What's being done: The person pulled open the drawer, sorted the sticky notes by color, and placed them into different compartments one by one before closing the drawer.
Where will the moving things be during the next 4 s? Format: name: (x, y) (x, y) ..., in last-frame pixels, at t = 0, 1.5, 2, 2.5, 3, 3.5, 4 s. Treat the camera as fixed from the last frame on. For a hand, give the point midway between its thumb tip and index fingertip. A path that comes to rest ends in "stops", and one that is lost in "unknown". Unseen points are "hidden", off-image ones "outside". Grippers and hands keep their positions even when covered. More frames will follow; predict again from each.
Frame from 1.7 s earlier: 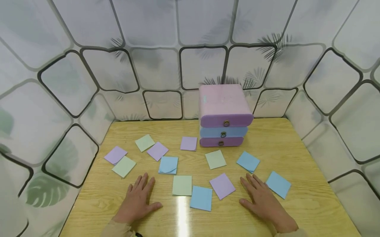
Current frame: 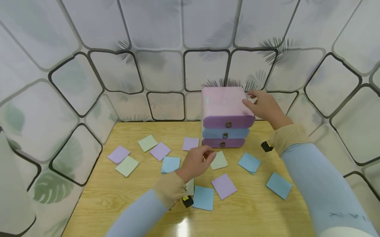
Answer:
left hand: (215, 153) (227, 128) stops

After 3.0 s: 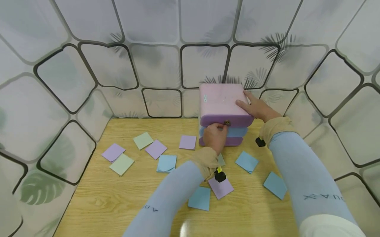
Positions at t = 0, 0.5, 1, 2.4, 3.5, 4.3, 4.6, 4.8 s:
purple drawer with metal pull: (227, 120) (227, 120) (227, 120) (227, 121) (229, 130) (229, 132) stops
left hand: (225, 126) (224, 126) (225, 128) (230, 128) (233, 143) (232, 146) stops

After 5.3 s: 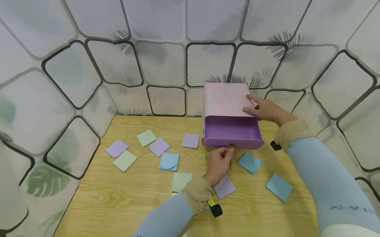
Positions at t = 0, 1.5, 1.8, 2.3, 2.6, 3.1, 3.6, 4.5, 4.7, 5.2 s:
green sticky note pad: (207, 155) (207, 155) (207, 155) (207, 155) (207, 155) (223, 160) (223, 161) (218, 161) (216, 161) (213, 158)
left hand: (235, 151) (234, 154) (233, 154) (225, 163) (212, 159) (216, 154) (214, 156) (212, 154) (210, 152) (206, 150)
right hand: (245, 102) (245, 104) (245, 104) (246, 104) (246, 103) (246, 104) (253, 105) (265, 138) (263, 142) (262, 145)

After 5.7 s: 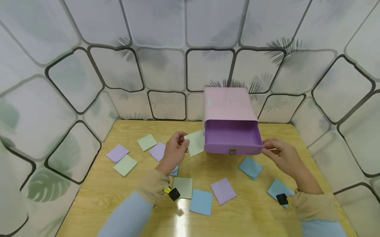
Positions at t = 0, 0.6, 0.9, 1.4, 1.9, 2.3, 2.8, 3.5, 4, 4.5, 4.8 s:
purple drawer with metal pull: (232, 139) (232, 139) (233, 140) (233, 140) (233, 145) (234, 147) (234, 147) (235, 142) stops
green sticky note pad: (195, 143) (196, 125) (208, 124) (224, 126) (232, 134) (233, 137) (232, 140) stops
left hand: (189, 137) (188, 119) (199, 117) (217, 117) (225, 125) (226, 131) (225, 136) (225, 143) (226, 141) (224, 130) (204, 129)

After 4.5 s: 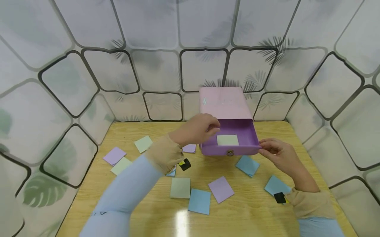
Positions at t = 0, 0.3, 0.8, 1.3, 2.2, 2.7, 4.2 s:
left hand: (218, 129) (199, 129) (183, 146) (176, 162) (183, 184) stops

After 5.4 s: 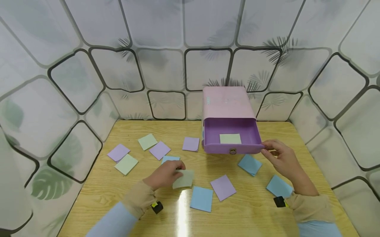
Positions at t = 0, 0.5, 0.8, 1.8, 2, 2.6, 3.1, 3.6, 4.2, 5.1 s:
green sticky note pad: (183, 179) (183, 168) (185, 160) (211, 128) (218, 126) (230, 127) (232, 129) (233, 134) (232, 136) (233, 138)
left hand: (184, 172) (183, 160) (184, 151) (206, 118) (214, 115) (227, 116) (229, 119) (230, 124) (227, 130) (228, 134)

